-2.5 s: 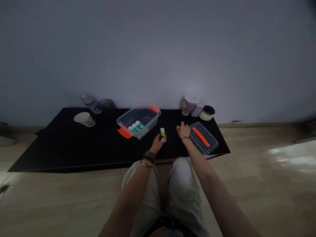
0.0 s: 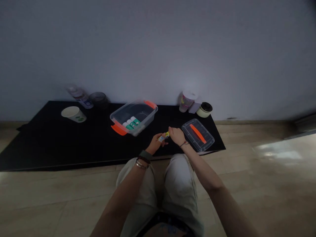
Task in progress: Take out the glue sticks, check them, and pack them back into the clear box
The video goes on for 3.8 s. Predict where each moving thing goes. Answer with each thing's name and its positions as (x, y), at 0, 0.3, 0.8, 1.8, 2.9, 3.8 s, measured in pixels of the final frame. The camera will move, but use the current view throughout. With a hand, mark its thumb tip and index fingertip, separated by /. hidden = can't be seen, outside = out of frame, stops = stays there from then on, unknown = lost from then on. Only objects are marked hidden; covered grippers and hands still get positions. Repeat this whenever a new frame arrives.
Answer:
yellow glue stick: (164, 136) (167, 138) (171, 142) (169, 142) (152, 128) (165, 153)
yellow glue stick cap: (168, 134) (168, 135) (171, 135) (171, 137) (155, 122) (169, 148)
clear box with orange latches: (134, 118) (134, 118) (134, 118) (134, 118) (136, 119) (156, 128)
left hand: (166, 134)/(166, 140) (165, 133)/(165, 139) (170, 137)/(173, 139) (171, 139)/(171, 138) (152, 125)/(149, 124) (161, 145)/(162, 142)
right hand: (169, 129)/(170, 133) (167, 128)/(169, 133) (169, 128)/(171, 133) (173, 129)/(170, 128) (175, 139)/(174, 141) (166, 143)/(166, 139)

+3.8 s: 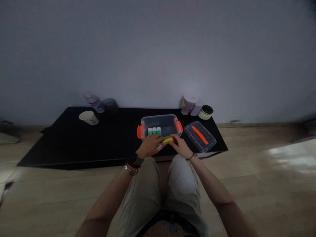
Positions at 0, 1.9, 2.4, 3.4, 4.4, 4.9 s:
yellow glue stick: (166, 141) (162, 132) (165, 132) stops
yellow glue stick cap: (170, 140) (161, 128) (165, 129) (165, 129) hidden hidden
clear lid with orange handle: (200, 136) (200, 136) (200, 136) (200, 135) (162, 122) (162, 126)
left hand: (165, 144)/(165, 142) (149, 130)/(147, 122) (149, 131)/(147, 122) (147, 125)/(147, 119) (144, 123)/(144, 119) (143, 123)/(141, 119)
right hand: (169, 142)/(169, 138) (162, 130)/(164, 128) (173, 121)/(171, 119) (199, 136)/(201, 134) (166, 123)/(163, 120) (164, 128)/(161, 123)

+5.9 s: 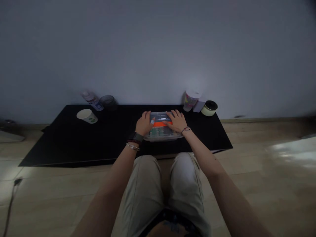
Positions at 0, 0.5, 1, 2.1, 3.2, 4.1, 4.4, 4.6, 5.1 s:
left hand: (154, 119)/(151, 112) (154, 119)/(151, 112) (154, 119)/(151, 112) (155, 120)/(150, 112) (147, 124)/(139, 120) (148, 124)/(142, 116) (149, 124)/(142, 115) stops
right hand: (164, 122)/(166, 113) (173, 116)/(178, 110) (178, 120)/(182, 118) (179, 119)/(181, 117) (174, 121)/(178, 113) stops

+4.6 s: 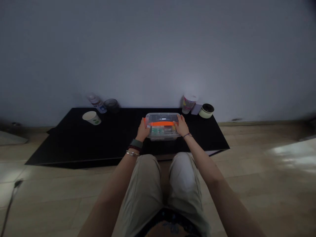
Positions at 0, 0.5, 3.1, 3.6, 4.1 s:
white drawer: hidden hidden (185, 155) (184, 163) (186, 170)
left hand: (150, 126)/(144, 117) (150, 126)/(145, 116) (159, 158)/(163, 154) (167, 168)/(172, 161) (168, 170)/(171, 169)
right hand: (174, 122)/(177, 116) (174, 122)/(178, 114) (177, 156)/(176, 158) unknown

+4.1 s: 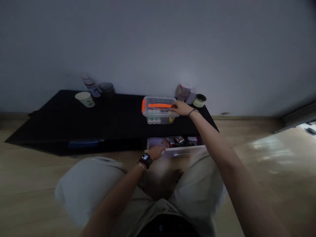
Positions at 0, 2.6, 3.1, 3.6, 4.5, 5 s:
clear box with orange latches: (160, 112) hidden hidden (166, 157) hidden hidden
clear lid with orange handle: (160, 106) hidden hidden (167, 153) hidden hidden
white drawer: (180, 151) (183, 163) (183, 164) (183, 163) (186, 142) (187, 136)
left hand: (164, 151)/(166, 151) (166, 174)/(165, 175) (166, 174)/(166, 175) (166, 172)/(167, 168) (156, 148)/(157, 136) (151, 140)/(154, 133)

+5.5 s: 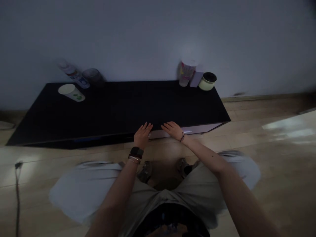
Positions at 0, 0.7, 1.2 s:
left hand: (149, 132)/(153, 125) (155, 141)/(160, 131) (113, 88)/(112, 78)
right hand: (166, 129)/(161, 127) (166, 140)/(162, 133) (177, 86)/(180, 70)

